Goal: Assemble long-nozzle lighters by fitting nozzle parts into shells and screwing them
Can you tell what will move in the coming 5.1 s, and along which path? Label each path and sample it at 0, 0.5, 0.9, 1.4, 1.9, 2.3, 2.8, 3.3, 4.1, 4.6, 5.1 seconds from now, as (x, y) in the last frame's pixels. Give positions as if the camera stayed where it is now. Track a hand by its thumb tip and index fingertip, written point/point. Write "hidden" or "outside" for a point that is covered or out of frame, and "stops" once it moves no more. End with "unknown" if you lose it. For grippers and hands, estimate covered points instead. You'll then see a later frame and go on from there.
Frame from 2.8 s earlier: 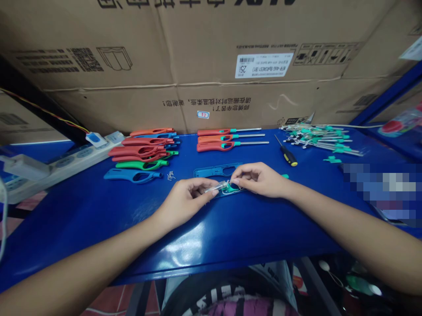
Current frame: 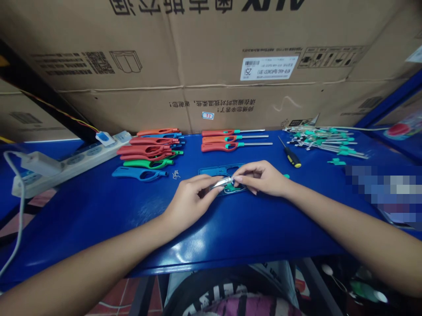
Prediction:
left hand: (222, 188)/(228, 179) (223, 190)/(229, 183) (217, 187)/(222, 180) (215, 189)/(218, 186) stops
right hand: (236, 181)/(233, 181) (234, 184)/(235, 185) (236, 173)/(234, 175) (239, 169)/(236, 172) (240, 188)/(227, 181) (240, 195)/(225, 189) (240, 195)/(225, 187) (241, 195)/(225, 189) (245, 185)/(236, 182) (240, 185)/(242, 185) (243, 184)/(240, 185)

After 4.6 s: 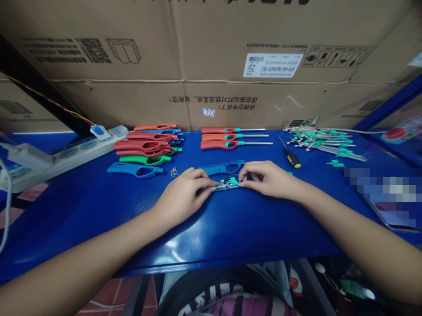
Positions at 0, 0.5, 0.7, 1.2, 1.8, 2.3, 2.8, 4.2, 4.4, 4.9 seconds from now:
blue lighter shell cover: (220, 169) (220, 169) (220, 169) (220, 169) (220, 169) (220, 169) (220, 169) (229, 176) (228, 180) (228, 181)
left hand: (213, 188)/(220, 186) (215, 189)/(219, 187) (218, 192)/(223, 184) (222, 202)/(234, 189) (221, 201)/(234, 188) (221, 201)/(229, 187) (219, 199)/(229, 184) (217, 188)/(221, 172) (218, 190)/(222, 175) (216, 190)/(221, 178)
right hand: (240, 184)/(241, 184) (242, 183)/(239, 184) (243, 183)/(239, 185) (243, 183)/(239, 185) (242, 178)/(236, 179) (244, 201)/(226, 183) (250, 168)/(233, 166) (245, 169)/(235, 166) (241, 184)/(234, 171) (240, 188)/(233, 175)

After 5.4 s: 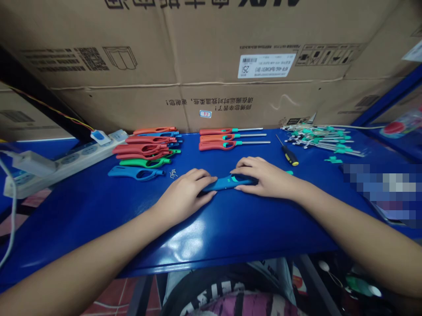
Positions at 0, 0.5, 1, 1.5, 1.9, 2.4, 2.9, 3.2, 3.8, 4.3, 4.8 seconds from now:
blue lighter shell with nozzle: (228, 186) (227, 184) (227, 183) (225, 191) (226, 182) (224, 183) (220, 174) (224, 185) (222, 185) (224, 186) (227, 184)
blue lighter shell cover: (226, 183) (225, 182) (225, 180) (224, 190) (224, 180) (223, 181) (219, 173) (223, 183) (221, 183) (223, 185) (224, 182)
green nozzle collar: (289, 173) (289, 172) (290, 167) (289, 171) (286, 166) (281, 160) (259, 156) (253, 162) (238, 177) (237, 180) (246, 177)
left hand: (214, 192)/(219, 180) (217, 190)/(220, 183) (219, 192)/(222, 178) (223, 199)/(224, 191) (218, 188)/(221, 184) (219, 194)/(222, 183) (213, 184)/(215, 174) (216, 192)/(221, 180) (219, 193)/(222, 186) (218, 194)/(221, 183) (213, 191)/(217, 174)
right hand: (238, 189)/(230, 176) (238, 187)/(235, 183) (238, 180)/(237, 178) (237, 193)/(235, 188) (241, 182)/(239, 175) (234, 184)/(231, 176) (255, 161)/(253, 159) (238, 184)/(230, 175) (241, 179)/(237, 178) (240, 180)/(236, 179) (246, 176)/(251, 174)

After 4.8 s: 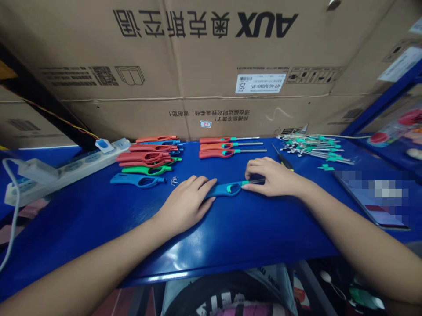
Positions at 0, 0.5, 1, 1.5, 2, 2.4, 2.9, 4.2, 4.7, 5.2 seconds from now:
blue lighter shell with nozzle: (227, 190) (231, 192) (231, 205) (233, 205) (244, 201) (242, 200) (242, 200) (237, 201) (239, 201) (236, 203)
blue lighter shell cover: (224, 189) (228, 191) (229, 203) (231, 203) (241, 199) (240, 198) (240, 198) (236, 199) stops
black and yellow screwdriver: (285, 162) (285, 153) (202, 177) (209, 172) (249, 152) (247, 160) (249, 161) (245, 173) (247, 167) (243, 171)
small silver screw: hidden hidden hidden (179, 179) (217, 182) (218, 194) (221, 195) (228, 208) (228, 197) (228, 198)
left hand: (214, 197)/(217, 181) (209, 202)/(213, 189) (216, 213)/(221, 200) (221, 215)/(226, 201) (227, 213)/(232, 193) (224, 199)/(224, 195) (223, 199)/(224, 199) (231, 216)/(232, 210) (227, 212)/(232, 195) (228, 213)/(231, 199)
right hand: (245, 183)/(249, 180) (280, 161)/(284, 150) (213, 173)/(211, 172) (221, 166)/(218, 166) (264, 132)/(251, 145) (246, 150)/(247, 152) (246, 154)/(248, 152) (232, 189)/(245, 151) (233, 180)/(246, 146) (232, 191)/(240, 150)

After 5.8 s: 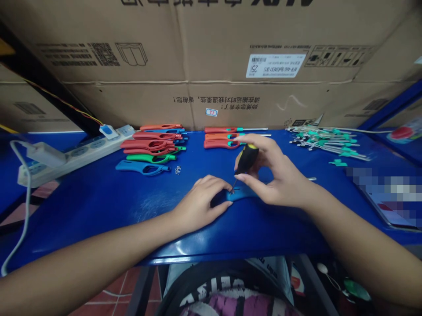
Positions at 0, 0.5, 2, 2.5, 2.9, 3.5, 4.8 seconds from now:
black and yellow screwdriver: (246, 161) (242, 159) (243, 159) (251, 165) (246, 160) (253, 175) (250, 170)
left hand: (231, 203)/(233, 195) (231, 203)/(233, 195) (232, 204)/(236, 193) (232, 203)/(237, 194) (233, 203)/(238, 192) stops
right hand: (238, 182)/(234, 142) (234, 165)/(229, 140) (243, 162)/(230, 137) (243, 171)/(231, 148) (250, 156)/(231, 140) (253, 170)/(237, 160) (247, 171)/(232, 154)

